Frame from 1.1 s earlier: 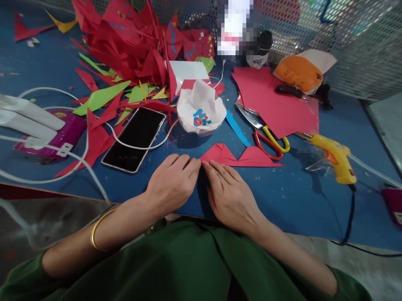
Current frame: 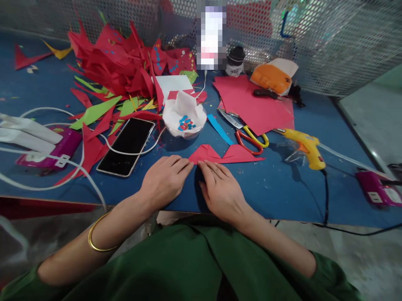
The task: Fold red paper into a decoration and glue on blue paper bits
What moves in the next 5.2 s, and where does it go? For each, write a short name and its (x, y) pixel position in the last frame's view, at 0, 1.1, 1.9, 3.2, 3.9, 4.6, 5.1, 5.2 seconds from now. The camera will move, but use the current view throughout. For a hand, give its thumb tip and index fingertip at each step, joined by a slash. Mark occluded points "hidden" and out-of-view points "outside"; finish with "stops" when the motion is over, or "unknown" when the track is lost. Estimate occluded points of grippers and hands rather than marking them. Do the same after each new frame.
folded red paper decoration: (222, 156) (239, 163) (243, 158) (231, 168) (232, 161) stops
left hand: (188, 171)/(194, 164) (223, 156)/(223, 160) (232, 152)/(229, 158) (223, 190)/(224, 191) (223, 181)/(218, 185) (222, 180)/(217, 184) (227, 182)/(231, 180) (226, 184)/(230, 181)
right hand: (201, 180)/(198, 164) (257, 156)/(254, 156) (274, 161)/(272, 154) (233, 194)/(230, 192) (236, 188)/(237, 193) stops

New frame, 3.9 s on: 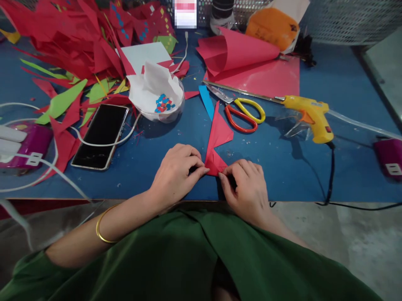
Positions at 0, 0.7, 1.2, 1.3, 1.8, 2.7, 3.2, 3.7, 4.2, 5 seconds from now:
left hand: (207, 167)/(202, 171) (206, 166)/(200, 171) (209, 168)/(215, 165) (209, 170)/(214, 166) (209, 202)/(213, 173) (205, 201)/(207, 173) (204, 197)/(206, 173) (207, 183)/(204, 177) (205, 187)/(206, 175) (202, 185)/(202, 177)
right hand: (222, 173)/(223, 178) (221, 173)/(225, 179) (221, 173)/(224, 179) (221, 173)/(225, 178) (225, 173)/(227, 176) (223, 193)/(218, 175) (226, 191)/(218, 177) (212, 187)/(203, 173) (215, 188)/(205, 176) (206, 191)/(197, 176)

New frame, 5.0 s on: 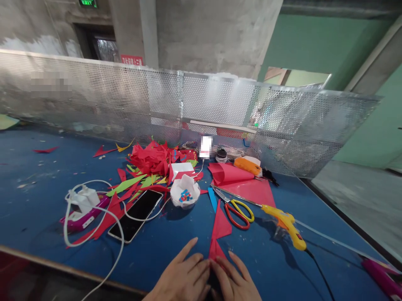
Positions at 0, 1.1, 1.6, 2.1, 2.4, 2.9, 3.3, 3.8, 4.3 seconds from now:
folded red paper decoration: (218, 232) (218, 236) (220, 237) (219, 252) (214, 249) (211, 226) (232, 249) (222, 245) (220, 244)
left hand: (211, 281)/(211, 270) (213, 283)/(215, 274) (214, 272)/(213, 265) (212, 265)/(210, 267) (198, 253)/(202, 257) (177, 216)/(179, 207) (226, 273)/(225, 258) (218, 262)/(219, 265) (218, 269)/(216, 273)
right hand: (215, 284)/(207, 266) (227, 289)/(217, 274) (232, 286)/(222, 272) (222, 228)/(215, 224) (221, 227)/(219, 227) (223, 225)/(219, 220) (238, 250)/(239, 242) (242, 269)/(234, 255) (234, 273)/(226, 272)

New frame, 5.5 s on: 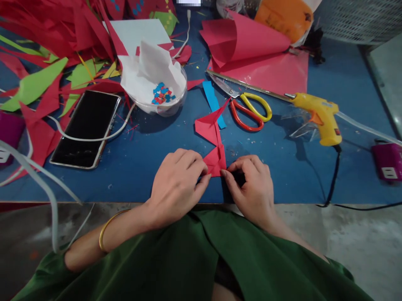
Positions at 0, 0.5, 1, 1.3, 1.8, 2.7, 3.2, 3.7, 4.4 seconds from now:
left hand: (208, 171)/(205, 174) (209, 182)/(217, 174) (209, 184)/(216, 176) (210, 185)/(216, 175) (199, 191)/(209, 180) (206, 196)/(216, 180) (205, 196)/(214, 183) (218, 201)/(220, 179) (216, 197)/(217, 181)
right hand: (225, 170)/(230, 173) (237, 173)/(234, 160) (223, 188)/(219, 163) (224, 195)/(221, 168) (226, 200)/(223, 170) (230, 199)/(224, 175) (226, 203)/(224, 177) (233, 197)/(222, 176) (227, 200)/(221, 177)

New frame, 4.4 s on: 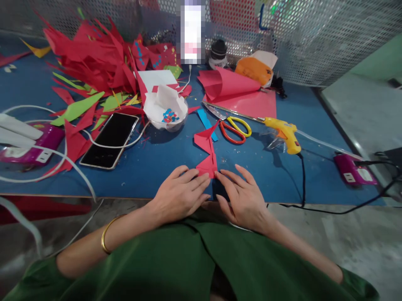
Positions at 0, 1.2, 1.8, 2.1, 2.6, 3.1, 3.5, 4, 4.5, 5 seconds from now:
folded red paper decoration: (208, 152) (223, 160) (223, 166) (226, 167) (218, 159) (219, 156) (217, 152) (219, 141) (202, 118) (210, 110)
left hand: (210, 192)/(211, 180) (204, 139)/(203, 141) (207, 143)/(207, 142) (207, 145)/(206, 146) (214, 136)/(210, 143) (214, 131)/(208, 140) (214, 128)/(209, 136) (223, 144)/(220, 146) (208, 120)/(204, 123) (216, 136)/(213, 141)
right hand: (218, 195)/(214, 177) (213, 137)/(208, 132) (213, 143)/(211, 141) (213, 143)/(212, 142) (216, 131)/(218, 134) (215, 130)/(217, 134) (212, 134)/(216, 137) (222, 122)/(225, 127) (212, 138)/(213, 132) (214, 130)/(217, 130)

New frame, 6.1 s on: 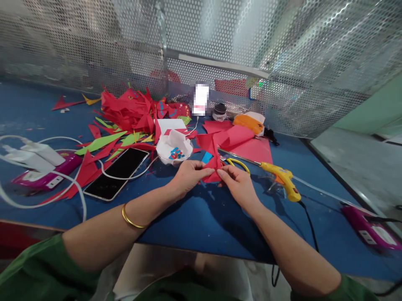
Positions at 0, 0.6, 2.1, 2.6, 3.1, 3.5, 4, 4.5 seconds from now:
folded red paper decoration: (212, 156) (213, 163) (217, 161) (226, 159) (218, 177) (217, 171) (211, 168) (209, 178)
left hand: (216, 170)/(210, 176) (216, 166)/(210, 174) (211, 170)/(212, 173) (190, 145)/(190, 154) (217, 170)/(217, 173) (179, 162)/(173, 161) (195, 139)/(197, 144) (216, 174)/(215, 175)
right hand: (217, 170)/(218, 178) (219, 170)/(219, 179) (239, 157)/(241, 149) (247, 155)/(245, 155) (226, 167)/(224, 165) (233, 161)/(232, 161) (232, 163)/(226, 163) (226, 169)/(220, 168)

